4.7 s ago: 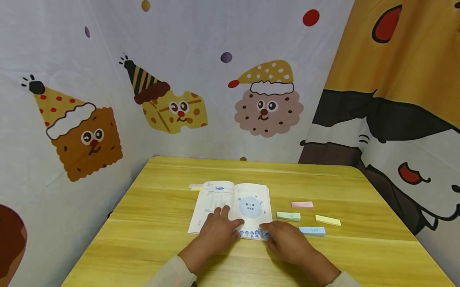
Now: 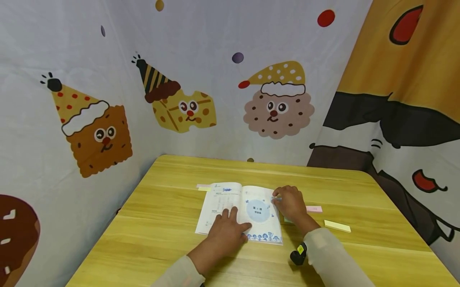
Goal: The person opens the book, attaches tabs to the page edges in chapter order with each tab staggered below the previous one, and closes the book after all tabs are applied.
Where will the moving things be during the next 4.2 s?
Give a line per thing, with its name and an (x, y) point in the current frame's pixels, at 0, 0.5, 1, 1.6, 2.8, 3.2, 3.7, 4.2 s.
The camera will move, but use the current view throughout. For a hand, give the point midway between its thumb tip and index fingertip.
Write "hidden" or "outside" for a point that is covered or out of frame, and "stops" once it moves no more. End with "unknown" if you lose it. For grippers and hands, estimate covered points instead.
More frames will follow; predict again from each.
blue sticky tab: (277, 199) (249, 196) (208, 193) stops
left hand: (251, 234) (251, 234) (252, 234) (251, 232) (237, 217) (248, 233) (249, 225) (233, 202)
right hand: (274, 200) (274, 207) (283, 217) (288, 243) (271, 239) (275, 237) (271, 233) (273, 241)

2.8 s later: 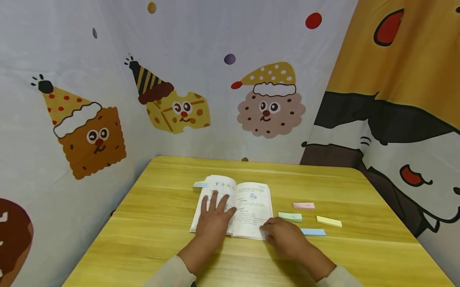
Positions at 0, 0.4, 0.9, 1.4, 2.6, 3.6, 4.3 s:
left hand: (231, 215) (243, 231) (244, 223) (227, 201) (239, 210) (248, 229) (238, 217)
right hand: (265, 236) (269, 234) (265, 229) (267, 238) (266, 233) (271, 224) (269, 239)

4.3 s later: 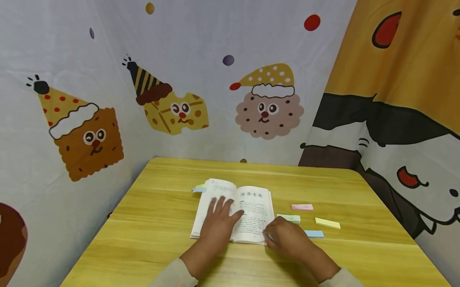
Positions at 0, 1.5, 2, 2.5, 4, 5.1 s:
left hand: (236, 218) (236, 224) (243, 227) (233, 213) (239, 228) (226, 205)
right hand: (268, 241) (270, 236) (270, 220) (266, 240) (269, 236) (270, 237)

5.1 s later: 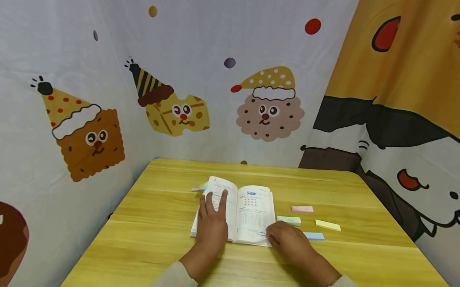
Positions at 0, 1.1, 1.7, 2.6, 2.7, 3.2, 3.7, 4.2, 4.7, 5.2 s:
left hand: (227, 206) (227, 204) (243, 233) (241, 229) (245, 232) (247, 232) (228, 203) (248, 235) (241, 215) (238, 222)

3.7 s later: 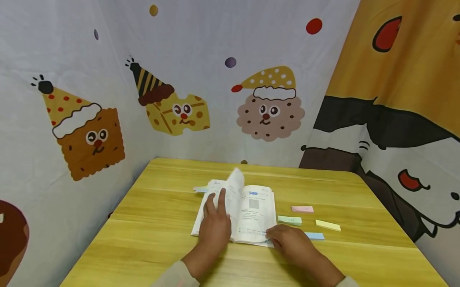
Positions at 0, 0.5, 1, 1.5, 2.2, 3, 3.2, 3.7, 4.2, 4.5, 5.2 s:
left hand: (228, 203) (248, 234) (241, 215) (238, 222) (242, 220) (251, 233) (250, 233) (230, 204) (245, 228) (249, 232) (224, 204)
right hand: (271, 240) (271, 235) (271, 237) (270, 239) (270, 232) (272, 235) (272, 230) (270, 239) (270, 237) (272, 231) (264, 238)

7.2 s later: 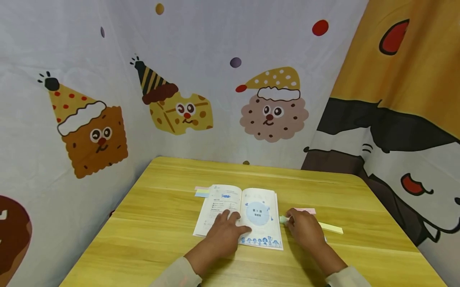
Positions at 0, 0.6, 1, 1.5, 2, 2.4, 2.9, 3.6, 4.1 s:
green sticky tab: (285, 219) (279, 208) (274, 208) (274, 208) (273, 208) (273, 208) (273, 208) (278, 210) (281, 211)
right hand: (288, 222) (279, 210) (274, 209) (274, 210) (274, 210) (273, 210) (273, 208) (270, 216) (282, 226)

